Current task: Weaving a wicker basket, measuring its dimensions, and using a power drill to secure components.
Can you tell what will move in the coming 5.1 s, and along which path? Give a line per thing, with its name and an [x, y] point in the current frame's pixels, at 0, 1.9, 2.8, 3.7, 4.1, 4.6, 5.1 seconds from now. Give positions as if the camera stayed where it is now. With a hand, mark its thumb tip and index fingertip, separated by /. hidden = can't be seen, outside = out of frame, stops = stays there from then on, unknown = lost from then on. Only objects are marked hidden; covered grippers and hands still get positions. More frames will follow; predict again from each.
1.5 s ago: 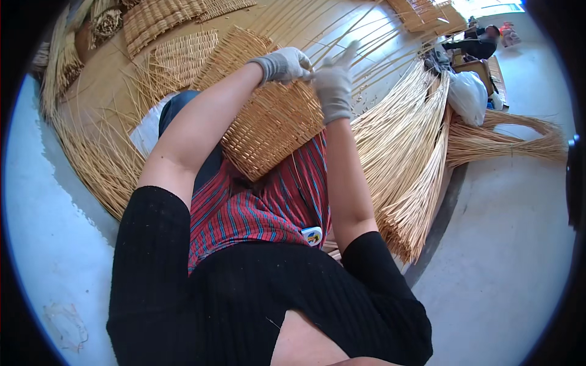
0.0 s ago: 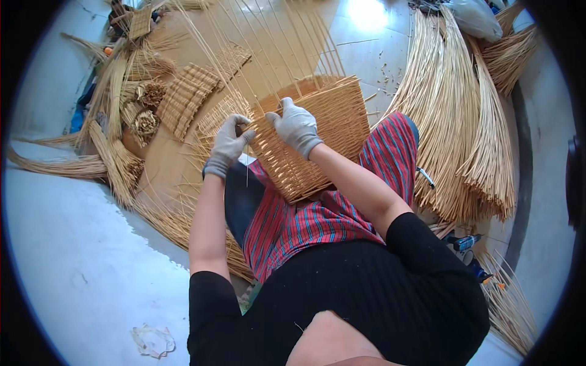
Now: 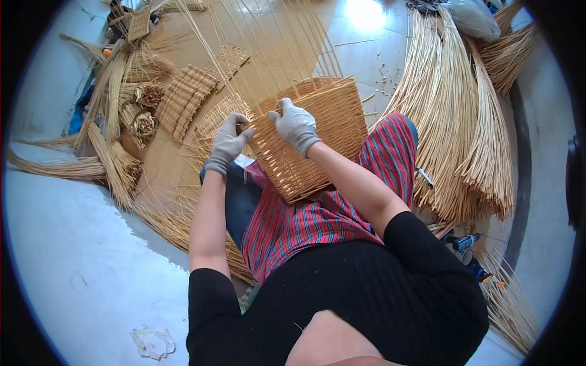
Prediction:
unfinished wicker basket: [308, 143] [299, 125] [290, 132] [301, 132] [298, 134] [303, 135] [297, 137]
blue and white tape measure: [381, 225] [381, 225] [381, 225] [381, 225] [381, 225] [375, 210] [369, 195]
left hand: [251, 132]/[245, 126] [228, 127]/[243, 120] [249, 131]/[242, 116] [266, 106]/[258, 105] [302, 113]/[292, 85] [293, 106]/[298, 92] [361, 195]/[363, 195]
right hand: [266, 115]/[281, 108] [177, 149]/[176, 148] [282, 90]/[281, 89] [312, 89]/[308, 84] [295, 68]/[286, 50] [363, 220]/[354, 206] [367, 232]/[365, 219]

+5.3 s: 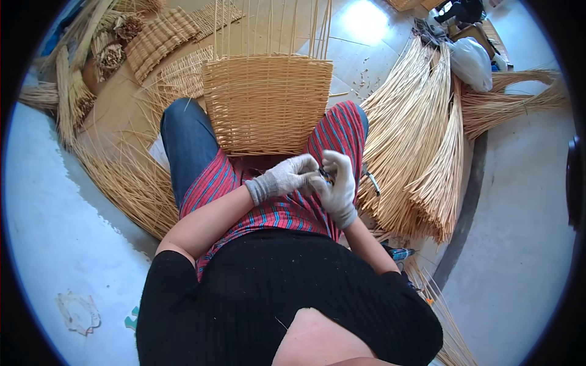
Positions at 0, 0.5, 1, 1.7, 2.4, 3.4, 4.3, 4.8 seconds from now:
unfinished wicker basket: [266, 105] [264, 100] [266, 83] stops
blue and white tape measure: [325, 175] [313, 140] [290, 158] [287, 157] [264, 158] [258, 161] [253, 159] [251, 161]
left hand: [318, 173]/[315, 173] [250, 150]/[243, 128] [244, 136]/[243, 109] [245, 134]/[243, 107] [244, 131]/[244, 105] [236, 129]/[235, 104] [236, 116]/[234, 98] [221, 48]/[214, 39]
right hand: [308, 181]/[325, 157] [308, 120]/[306, 132] [287, 139]/[286, 150] [282, 141]/[281, 150] [257, 138]/[255, 152] [252, 142]/[250, 156] [244, 140]/[243, 153] [244, 142]/[242, 154]

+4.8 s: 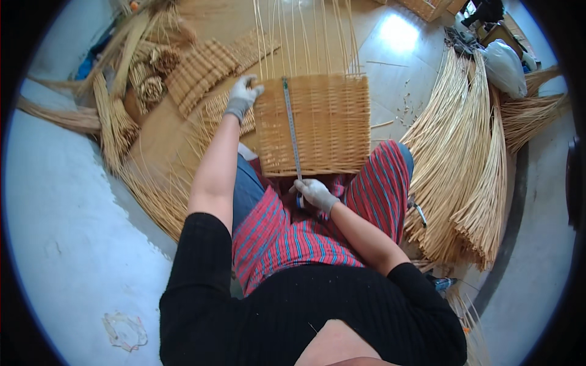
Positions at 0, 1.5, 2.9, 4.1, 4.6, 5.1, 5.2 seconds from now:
unfinished wicker basket: [313, 124] [335, 135] [300, 154] [300, 154] [300, 154] [300, 154] [299, 148]
blue and white tape measure: [301, 200] [392, 139] hidden hidden hidden [365, 251] [365, 251]
long wicker strand: hidden hidden hidden hidden hidden [208, 196] [225, 172]
left hand: [263, 87]/[254, 77] [288, 143]/[278, 127] [232, 247]/[234, 245] [232, 249]/[226, 244] [231, 234]/[227, 231] [190, 184]/[194, 178] [207, 165]/[209, 159]
right hand: [294, 181]/[292, 192] [409, 124]/[401, 131] [375, 236]/[373, 239] [360, 230]/[358, 228] [347, 231]/[347, 226] [358, 146]/[356, 129] [362, 131]/[363, 121]

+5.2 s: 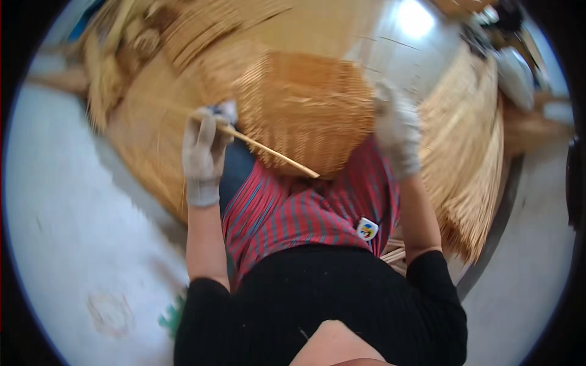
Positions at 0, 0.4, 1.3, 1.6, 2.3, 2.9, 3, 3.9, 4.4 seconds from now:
unfinished wicker basket: [307, 112] [295, 98] [294, 105] [296, 105] [300, 113] [305, 116] [303, 118] stops
long wicker strand: [224, 129] [334, 120] [380, 174] [363, 178] [282, 91] [364, 67] hidden hidden hidden
left hand: [205, 120]/[208, 114] [340, 111]/[339, 103] [380, 161]/[390, 151] [372, 158]/[381, 148] [326, 97]/[321, 93] [361, 37]/[365, 15] [343, 48]/[343, 29] [324, 68]/[319, 59] [335, 71]/[338, 66]
right hand: [380, 103]/[383, 92] [345, 141]/[349, 141] [366, 115]/[352, 108] [367, 113]/[356, 108] [369, 100]/[372, 97] [365, 95]/[376, 101] [364, 96]/[378, 101] [331, 88]/[332, 65] [334, 79]/[350, 45]

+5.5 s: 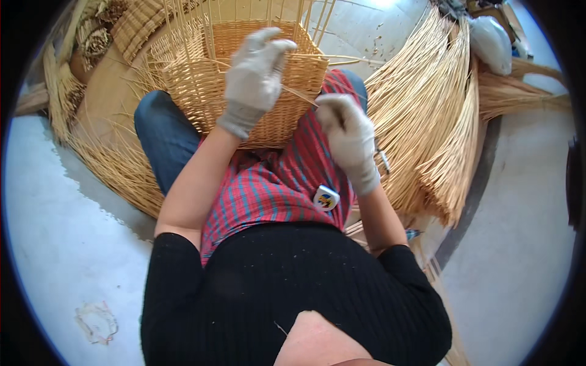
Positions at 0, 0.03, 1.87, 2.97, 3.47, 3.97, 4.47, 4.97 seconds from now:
left hand: [279, 59]/[292, 43] [264, 57]/[276, 40] [242, 56]/[237, 46] [243, 51]/[239, 50] [247, 50]/[244, 47] [248, 50]/[246, 49] [250, 52]/[253, 39] [255, 57]/[262, 50]
right hand: [322, 113]/[322, 104] [311, 125]/[309, 116] [306, 59]/[302, 62] [280, 49]/[283, 45] [297, 62]/[300, 55] [311, 49]/[311, 49] [244, 5]/[256, 4] [315, 35]/[321, 27]

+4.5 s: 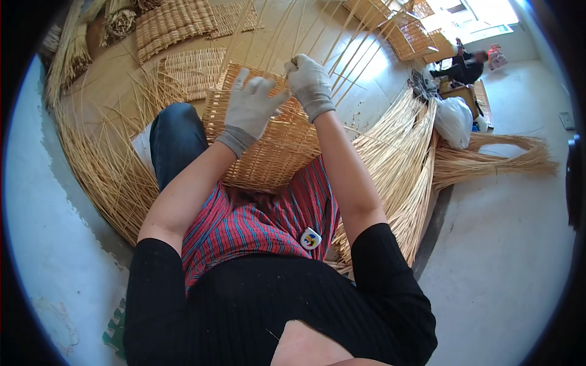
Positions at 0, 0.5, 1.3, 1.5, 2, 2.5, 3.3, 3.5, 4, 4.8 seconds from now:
unfinished wicker basket: [264, 130] [265, 131] [267, 131] [270, 131] [264, 132] [270, 131] [263, 124] [264, 123] [265, 116] [265, 116]
blue and white tape measure: [310, 240] [310, 240] [310, 240] [310, 240] [310, 240] [310, 240] [308, 235] [320, 197] [309, 191] [247, 179]
left hand: [276, 105]/[283, 95] [275, 110]/[282, 106] [277, 110]/[281, 105] [279, 109]/[284, 106] [281, 105]/[282, 103] [273, 101]/[287, 99] [303, 100]/[307, 82] [309, 107]/[313, 85] [313, 195]/[311, 179] [254, 165]/[251, 173]
right hand: [286, 63]/[292, 66] [330, 108]/[334, 102] [340, 112]/[340, 100] [365, 146]/[363, 141] [311, 86]/[321, 69] [327, 211]/[322, 196] [302, 244]/[303, 223] [304, 211]/[320, 184] [305, 200]/[312, 187] [462, 289]/[456, 302]

